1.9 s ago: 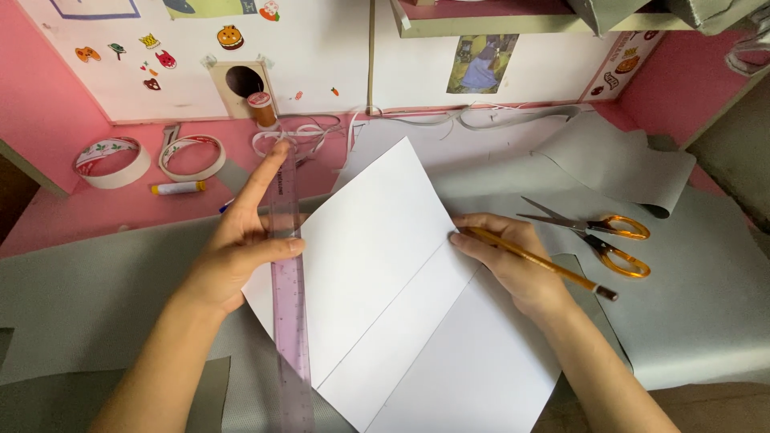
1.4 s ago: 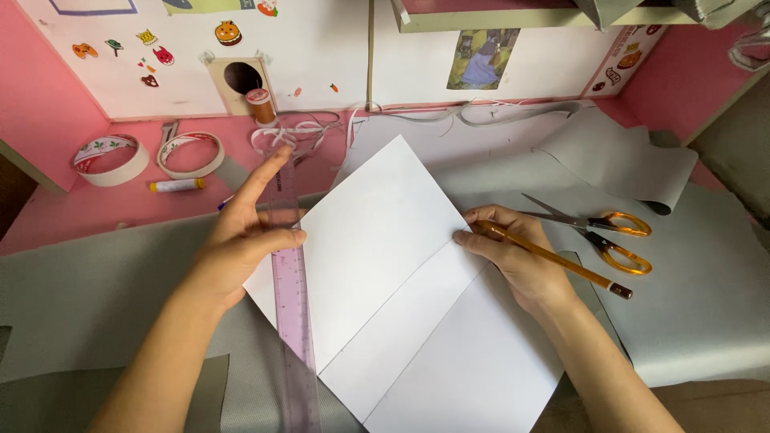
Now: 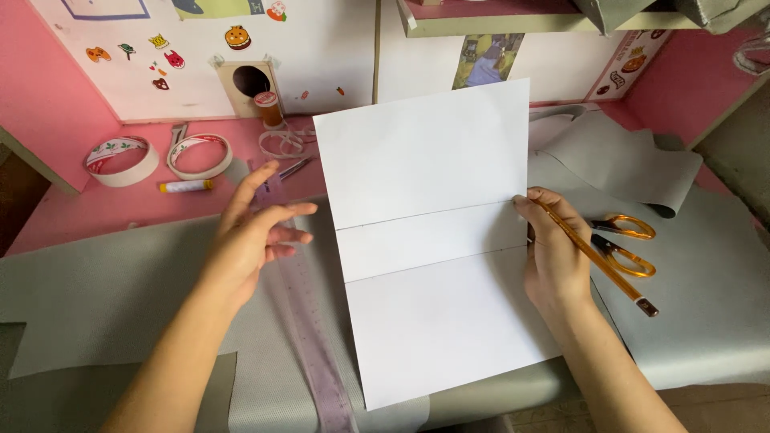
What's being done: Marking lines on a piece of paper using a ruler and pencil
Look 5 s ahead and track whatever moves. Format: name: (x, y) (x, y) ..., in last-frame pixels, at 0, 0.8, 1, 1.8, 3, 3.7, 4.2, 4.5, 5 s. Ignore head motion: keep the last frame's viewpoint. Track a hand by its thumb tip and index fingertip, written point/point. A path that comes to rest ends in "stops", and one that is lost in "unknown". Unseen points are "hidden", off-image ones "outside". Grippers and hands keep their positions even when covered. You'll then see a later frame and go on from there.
white paper sheet with ruled lines: (433, 237) (424, 228) (402, 197) (348, 239) (339, 236) stops
translucent purple ruler: (297, 301) (310, 330) (310, 330) (246, 277) (409, 305) (416, 306) stops
orange pencil: (590, 250) (586, 252) (579, 250) (516, 252) (584, 251) (578, 200) (581, 201) stops
left hand: (289, 206)/(279, 164) (340, 234)/(344, 231) (319, 215)/(320, 213) (190, 200)/(193, 183) (419, 325)/(455, 235) (427, 326)/(462, 234) stops
right hand: (519, 203)/(527, 195) (514, 194)/(518, 194) (499, 199)/(504, 200) (468, 237)/(465, 223) (562, 193)/(526, 200) (538, 163)/(513, 192) (542, 163)/(504, 188) (547, 164)/(510, 188) (536, 164)/(507, 190)

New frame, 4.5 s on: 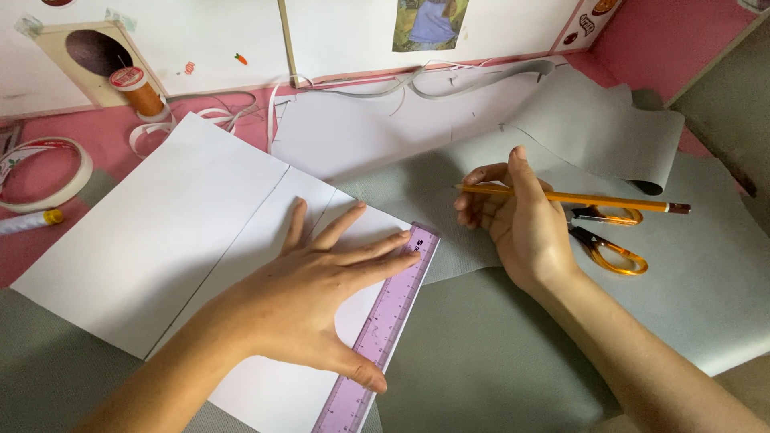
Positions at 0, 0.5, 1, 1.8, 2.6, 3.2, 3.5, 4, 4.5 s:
translucent purple ruler: (367, 356) (368, 355) (367, 356) (368, 356) (368, 356) (328, 408) outside outside outside
orange pencil: (568, 197) (570, 200) (563, 214) (529, 209) (526, 208) (553, 198) stops
left hand: (379, 397)/(419, 255) (382, 396)/(418, 254) (381, 396)/(418, 253) (382, 396)/(420, 252) (382, 394)/(418, 252) outside/(373, 314) outside/(359, 363) outside/(340, 409) outside
right hand: (519, 149)/(473, 184) (505, 150)/(470, 186) (438, 211)/(458, 219) (416, 236)/(463, 253) (416, 235)/(464, 254) (436, 211)/(467, 238) (433, 210)/(465, 238) (435, 206)/(463, 232) (433, 206)/(464, 229)

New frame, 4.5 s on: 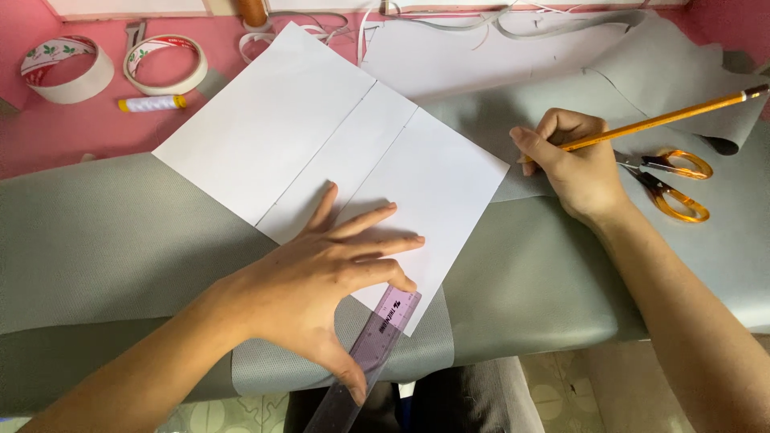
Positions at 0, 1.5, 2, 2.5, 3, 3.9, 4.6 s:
orange pencil: (638, 126) (543, 258) (535, 260) (536, 264) (534, 259) (536, 262) (549, 248)
right hand: (513, 130)/(541, 153) (418, 283)/(463, 295) (417, 281)/(463, 295) (417, 282)/(463, 297) (418, 282)/(464, 292) (417, 279)/(462, 294) (419, 272)/(471, 292)

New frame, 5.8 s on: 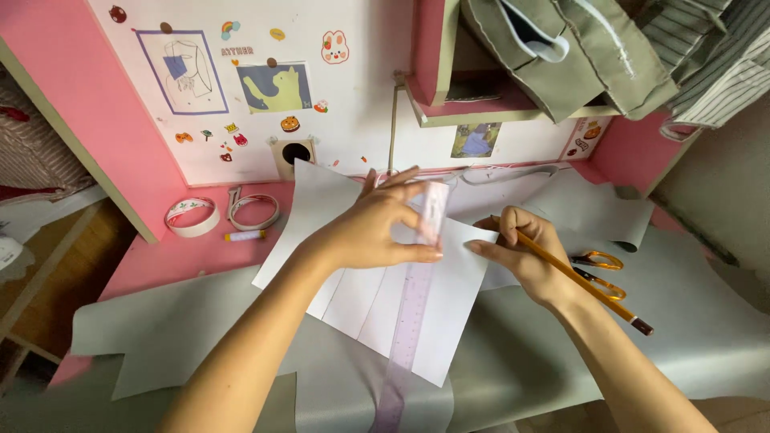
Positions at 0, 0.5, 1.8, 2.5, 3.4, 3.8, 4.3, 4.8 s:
white paper sheet with ruled lines: (367, 274) (424, 249) (349, 327) stops
translucent purple ruler: (411, 313) (434, 212) (400, 330) (449, 313) (447, 308) stops
orange pencil: (568, 272) (653, 274) (492, 366) (512, 233) (506, 231) (497, 228) stops
left hand: (441, 260)/(434, 244) (399, 141)/(396, 143) (416, 268)/(407, 279) (452, 324)/(433, 256) (451, 330)/(432, 247) stops
right hand: (473, 245)/(512, 245) (596, 224)/(543, 239) (466, 313)/(471, 285) (463, 215)/(461, 237) (451, 216)/(461, 234) (444, 231)/(462, 248) stops

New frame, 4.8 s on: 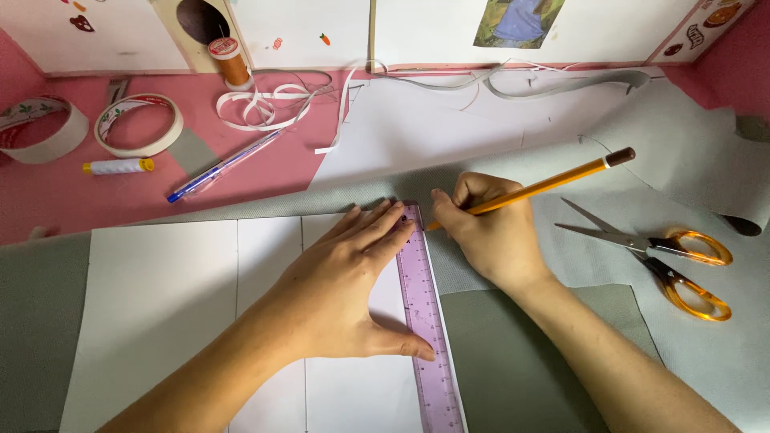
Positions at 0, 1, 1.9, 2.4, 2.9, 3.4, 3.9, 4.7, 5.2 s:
translucent purple ruler: (425, 325) (423, 327) (424, 327) (424, 329) (426, 336) stops
orange pencil: (527, 192) (527, 195) (528, 199) (532, 199) (537, 200) (630, 333) (606, 383) (605, 379) (609, 373)
right hand: (435, 191)/(469, 220) (438, 197)/(470, 220) (433, 198)/(470, 221) (436, 199)/(473, 220) (436, 182)/(458, 211) (465, 301)/(502, 346) (453, 376)/(508, 400) (459, 363)/(517, 393) (463, 360)/(524, 389)

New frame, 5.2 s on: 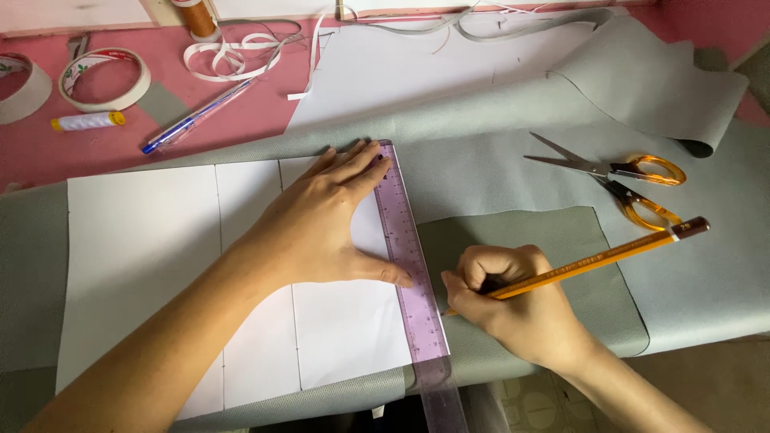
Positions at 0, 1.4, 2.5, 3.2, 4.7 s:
white paper sheet with ruled lines: (255, 268) (255, 268) (255, 268) (354, 249) (351, 253)
translucent purple ruler: (408, 265) (383, 274) (295, 230) (206, 240) (450, 253)
orange pencil: (570, 271) (595, 300) (561, 293) (539, 293) (638, 254)
left hand: (406, 291)/(389, 156) (376, 270)/(392, 167) (325, 208)/(309, 122) (242, 167)/(230, 155) (457, 251)/(417, 124)
right hand: (443, 278)/(497, 294) (462, 253)/(469, 293) (480, 229)/(472, 213) (489, 226)/(474, 220) (594, 169)/(547, 204)

